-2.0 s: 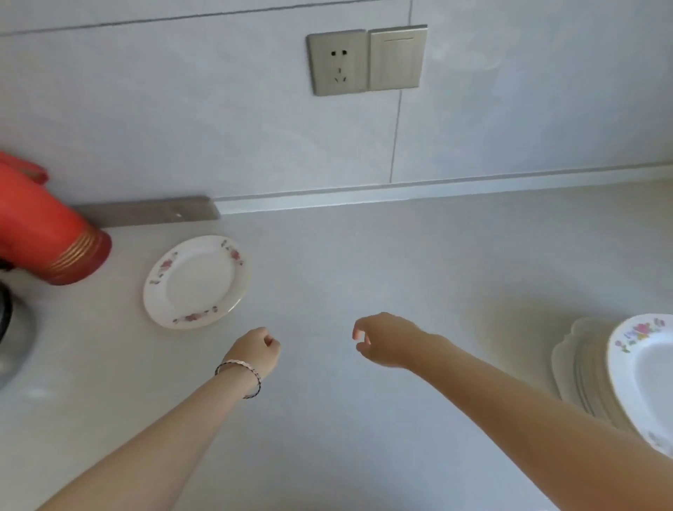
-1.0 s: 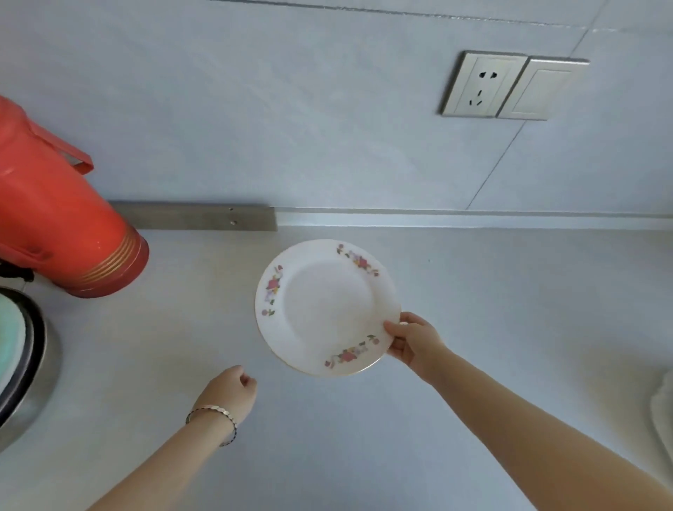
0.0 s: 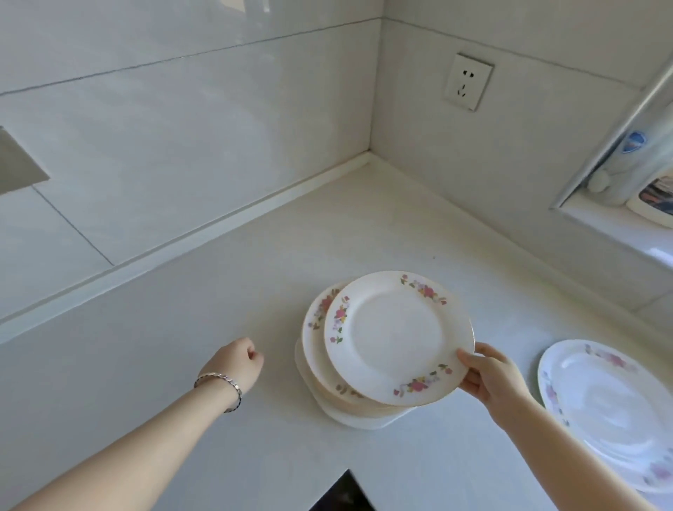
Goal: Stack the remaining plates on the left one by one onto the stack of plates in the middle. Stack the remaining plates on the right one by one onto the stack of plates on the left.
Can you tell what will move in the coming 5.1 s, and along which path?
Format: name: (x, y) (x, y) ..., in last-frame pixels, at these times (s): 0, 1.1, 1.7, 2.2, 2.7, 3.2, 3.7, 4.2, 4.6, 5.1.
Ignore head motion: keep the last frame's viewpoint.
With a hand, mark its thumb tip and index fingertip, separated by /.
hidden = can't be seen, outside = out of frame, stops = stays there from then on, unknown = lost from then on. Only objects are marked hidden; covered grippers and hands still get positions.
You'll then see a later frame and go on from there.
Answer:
white plate with pink flowers: (399, 337) (369, 338) (369, 338) (369, 338) (369, 338) (369, 338) hidden hidden hidden hidden
white plate with pink flowers: (615, 413) (615, 413) (615, 413) (615, 413) (618, 405) (574, 354) (387, 338) (367, 335) stops
left hand: (249, 354)/(251, 363) (257, 334)/(257, 344) (334, 297)/(328, 309) (546, 417)/(550, 421) (596, 425)/(577, 410) (506, 360)/(514, 361) (333, 351)/(342, 349) (323, 342)/(322, 351) (327, 343)/(305, 367) (495, 401)/(489, 410)
right hand: (456, 357)/(454, 353) (324, 288)/(322, 271) (412, 303)/(408, 304) outside outside (640, 500)/(616, 486) (515, 423)/(502, 420) (494, 415)/(482, 412) (488, 414)/(476, 413) (593, 507)/(573, 497)

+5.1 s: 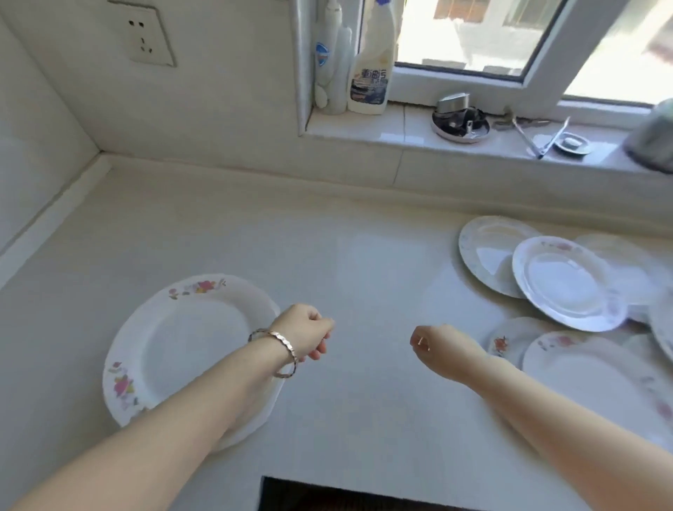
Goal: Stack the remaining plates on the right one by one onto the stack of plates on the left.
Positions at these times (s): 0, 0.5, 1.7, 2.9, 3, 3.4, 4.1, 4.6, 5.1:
white plate with pink flowers: (568, 282) (568, 282) (374, 266) (206, 353) (207, 353) (204, 350) (206, 350) (187, 351) (187, 351)
left hand: (327, 324)/(323, 336) (526, 330)/(534, 325) (323, 305)/(328, 301) (141, 394)/(130, 422) (147, 393)/(122, 429) (135, 388)/(113, 424) (139, 370)/(99, 366) (354, 322)/(361, 331) (485, 300)/(481, 290)
right hand: (420, 340)/(411, 342) (658, 358)/(639, 359) (466, 322)/(455, 323) (340, 330)/(336, 336) (339, 329)/(336, 335) (337, 334)/(334, 340) (344, 347)/(341, 351) (428, 334)/(421, 339) (571, 317)/(556, 319)

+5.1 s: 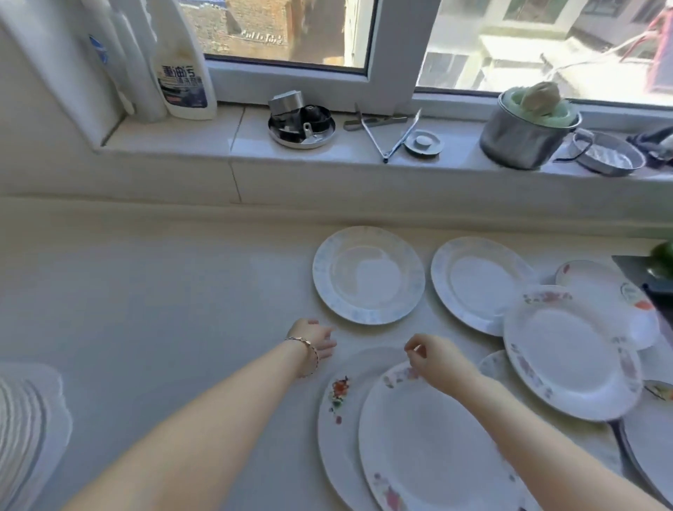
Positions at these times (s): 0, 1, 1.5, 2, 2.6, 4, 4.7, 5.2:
white plate with pale blue rim pattern: (368, 275) (250, 283) outside outside (9, 426) hidden outside outside
large white plate with pink flowers: (442, 443) (442, 443) (442, 443) (442, 443) (442, 443) (441, 453) (396, 422) (39, 440)
left hand: (326, 335)/(325, 323) (187, 339)/(181, 333) outside outside outside (377, 430)/(362, 419) (308, 393)/(315, 398) outside
right hand: (411, 348)/(403, 348) (351, 342)/(340, 340) (140, 401)/(139, 403) (116, 405)/(117, 407) (113, 403)/(118, 403) (509, 429)/(497, 426) (508, 402)/(499, 406) (320, 398)/(315, 403)

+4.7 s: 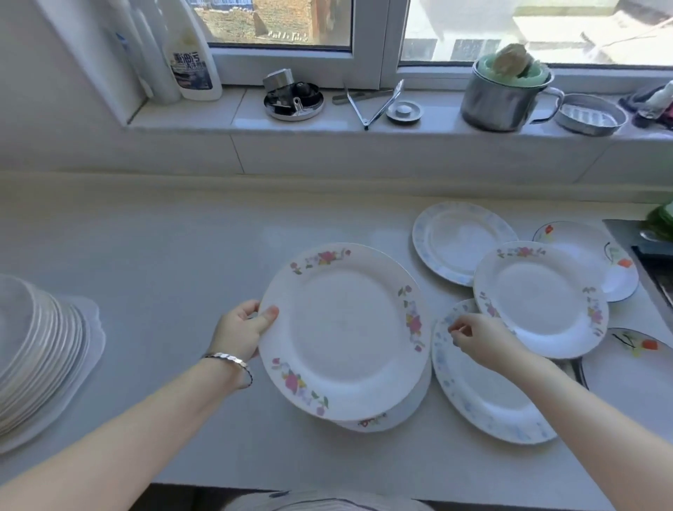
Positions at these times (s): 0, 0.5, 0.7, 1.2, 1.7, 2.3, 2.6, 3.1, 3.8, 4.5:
large white plate with pink flowers: (345, 331) (92, 313) outside outside outside outside outside stops
white plate with red-orange flowers: (394, 414) (394, 414) (394, 414) (394, 414) (394, 414) (394, 414) (394, 414) (394, 414) (345, 349) (1, 307)
left hand: (276, 308)/(279, 309) outside outside outside outside outside outside (235, 326)/(241, 335) (171, 345)/(175, 350) outside
right hand: (458, 330)/(453, 337) (292, 321)/(289, 327) (233, 321)/(230, 327) (167, 325)/(166, 330) (149, 323)/(140, 330) (160, 335)/(161, 342) (201, 329)/(198, 336) (378, 322)/(395, 305) (347, 294)/(359, 291) (57, 255)/(79, 257)

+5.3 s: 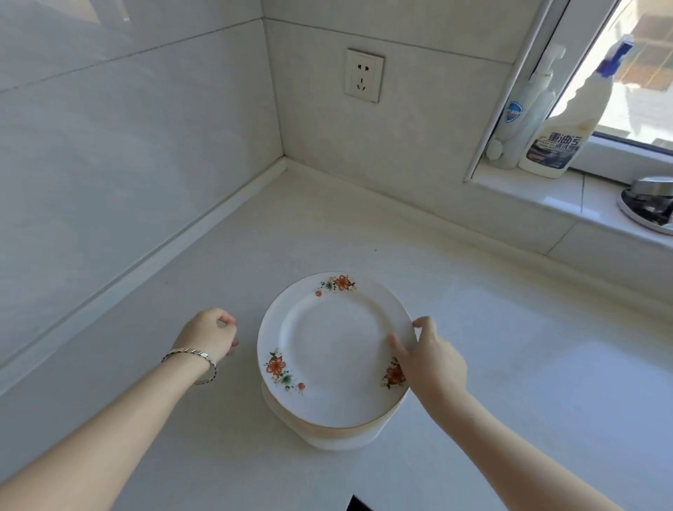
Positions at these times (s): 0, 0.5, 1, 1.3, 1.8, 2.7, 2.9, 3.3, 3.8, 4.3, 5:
white plate with pink flowers: outside outside outside outside outside outside (663, 398) (422, 330) (364, 342) (330, 349) (281, 331)
left hand: (227, 325)/(238, 325) (270, 288)/(275, 294) (553, 382)/(556, 394) (668, 459)/outside outside (624, 416)/(623, 426) (530, 350)/(540, 365) (308, 302)/(316, 312) (250, 303)/(260, 302) (245, 309)/(254, 306) (416, 307)/(419, 308)
right hand: (396, 329)/(415, 326) (420, 325)/(436, 319) outside outside outside outside outside (495, 330)/(499, 336) (416, 314)/(424, 326) (382, 329)/(399, 312) (529, 402)/(528, 409)

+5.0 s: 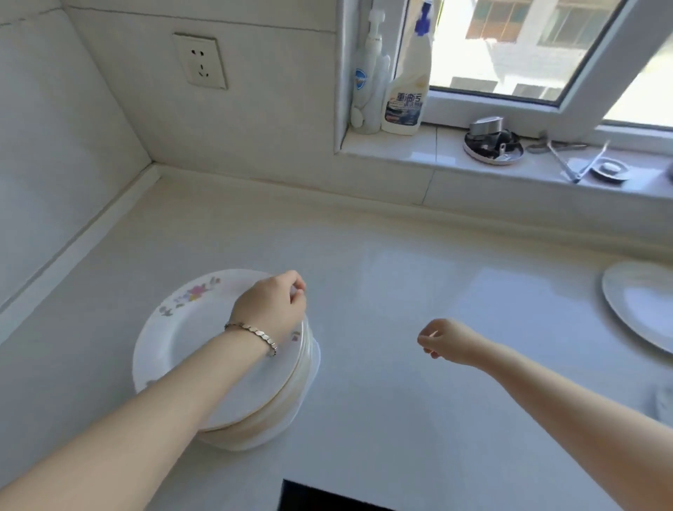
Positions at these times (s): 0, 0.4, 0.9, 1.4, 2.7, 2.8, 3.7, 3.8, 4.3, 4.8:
large white plate with blue flowers: (666, 404) (666, 404) (666, 404) outside (255, 336) (246, 335) (212, 349) (212, 349) hidden hidden
left hand: (293, 286)/(300, 286) (477, 342)/(477, 348) (546, 373)/(547, 383) (530, 365)/(539, 375) (113, 341)/(127, 343) (110, 342)/(124, 344) (232, 282)/(243, 281) (301, 284)/(309, 287) (509, 336)/(515, 346) (653, 340)/(660, 337)
right hand: (418, 338)/(418, 344) (641, 405)/(629, 408) outside outside (305, 288)/(305, 300) (300, 286)/(299, 297) (351, 315)/(348, 321) (394, 334)/(392, 341) (634, 400)/(625, 405) outside

